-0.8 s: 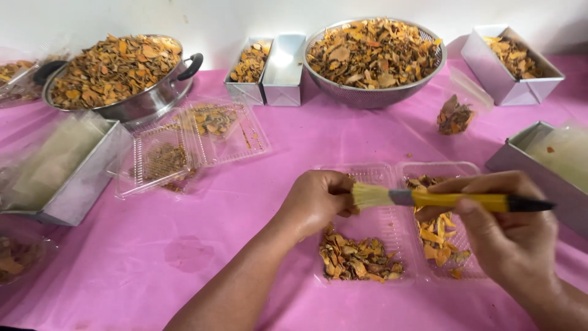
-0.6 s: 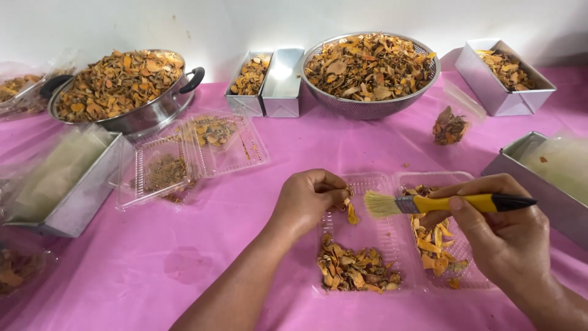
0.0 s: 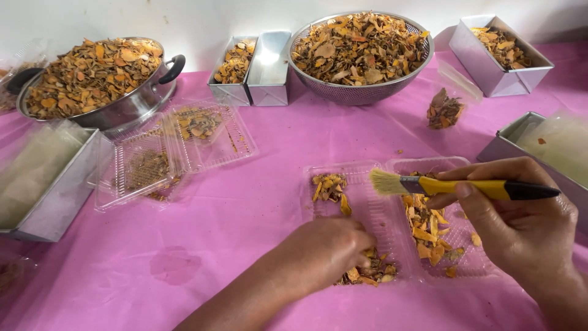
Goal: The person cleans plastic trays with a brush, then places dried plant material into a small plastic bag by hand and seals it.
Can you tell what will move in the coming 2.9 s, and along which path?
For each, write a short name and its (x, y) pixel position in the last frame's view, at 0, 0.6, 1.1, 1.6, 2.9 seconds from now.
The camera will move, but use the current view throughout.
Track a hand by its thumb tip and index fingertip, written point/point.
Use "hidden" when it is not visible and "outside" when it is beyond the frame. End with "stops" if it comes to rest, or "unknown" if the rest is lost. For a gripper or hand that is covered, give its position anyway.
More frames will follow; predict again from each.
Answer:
yellow and black paintbrush: (462, 188) (453, 198) (457, 195) (479, 189) (442, 252)
left hand: (366, 268)/(363, 261) (338, 260)/(354, 270) (348, 243)/(376, 225) (356, 233)/(367, 206) (369, 238)/(418, 188)
right hand: (462, 186)/(470, 183) (450, 203)/(457, 192) (455, 196)/(461, 190) (481, 191)/(483, 179) (404, 284)/(393, 265)

